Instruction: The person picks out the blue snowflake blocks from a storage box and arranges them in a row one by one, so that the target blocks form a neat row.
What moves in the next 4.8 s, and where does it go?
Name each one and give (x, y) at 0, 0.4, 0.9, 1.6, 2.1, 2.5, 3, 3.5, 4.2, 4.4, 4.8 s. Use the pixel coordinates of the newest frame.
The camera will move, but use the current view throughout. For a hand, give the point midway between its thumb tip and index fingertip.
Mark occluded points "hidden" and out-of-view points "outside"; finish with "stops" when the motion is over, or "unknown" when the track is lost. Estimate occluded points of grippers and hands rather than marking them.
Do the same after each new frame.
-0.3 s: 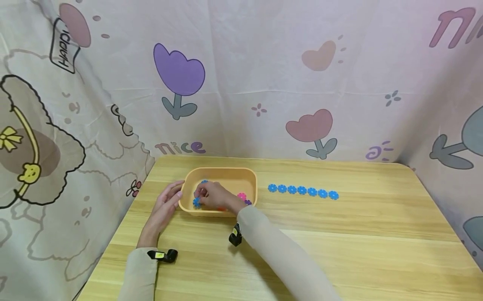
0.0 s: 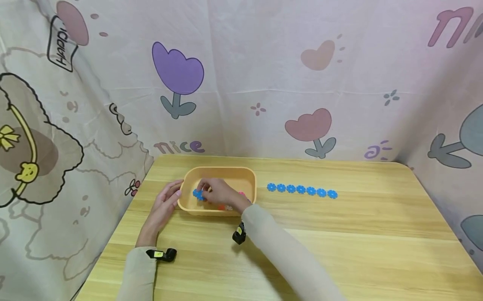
blue snowflake block: (200, 196) (208, 192) (227, 185) (249, 187) (272, 188) (289, 188) (313, 189) (333, 189) (345, 194) stops
right hand: (193, 195) (201, 191) (220, 185) (241, 190) (266, 191) (284, 190) (310, 190) (330, 190) (343, 195) stops

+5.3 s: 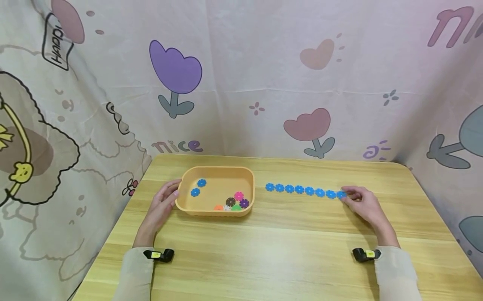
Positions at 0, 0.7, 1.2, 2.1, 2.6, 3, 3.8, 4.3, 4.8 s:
right hand: (340, 194) (326, 187) (305, 190) (247, 190) (218, 188) (203, 187) (191, 193) (188, 197) (187, 202)

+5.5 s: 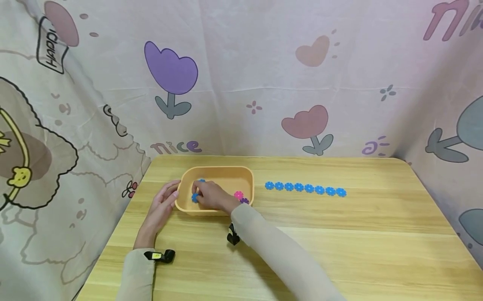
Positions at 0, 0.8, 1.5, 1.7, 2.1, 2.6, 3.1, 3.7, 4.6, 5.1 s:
blue snowflake block: (195, 197) (203, 184) (219, 180) (227, 180) (244, 182) (268, 184) (289, 185) (324, 183) (353, 190) (353, 192)
right hand: (189, 196) (196, 184) (212, 183) (219, 183) (237, 184) (262, 186) (287, 187) (321, 186) (351, 190) (352, 193)

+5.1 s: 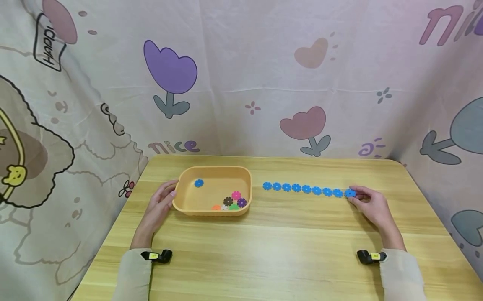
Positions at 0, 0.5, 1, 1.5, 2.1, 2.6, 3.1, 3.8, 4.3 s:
right hand: (349, 194) (348, 194) (348, 194) (348, 193) (335, 187) (304, 192) (270, 193) (231, 184) (207, 181)

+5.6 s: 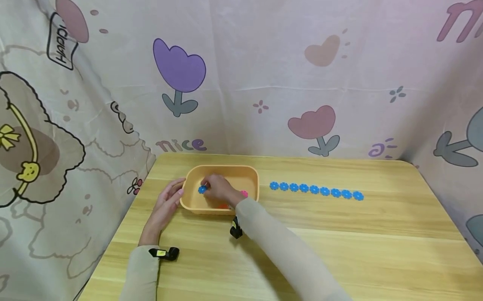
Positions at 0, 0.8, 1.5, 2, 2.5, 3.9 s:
blue snowflake block: (202, 190) (206, 190) (211, 180) (223, 176) (235, 177) (293, 184)
right hand: (197, 191) (199, 191) (204, 181) (214, 178) (228, 179) (287, 186)

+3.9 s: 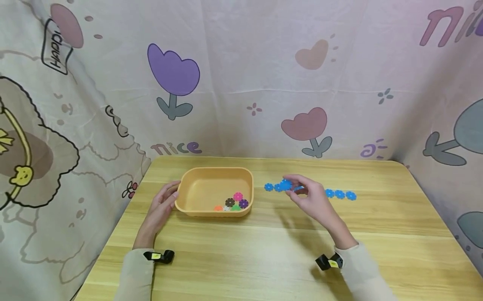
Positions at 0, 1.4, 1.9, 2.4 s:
blue snowflake block: (286, 184) (353, 181) (362, 191) (364, 196)
right hand: (280, 186) (350, 181) (359, 191) (362, 196)

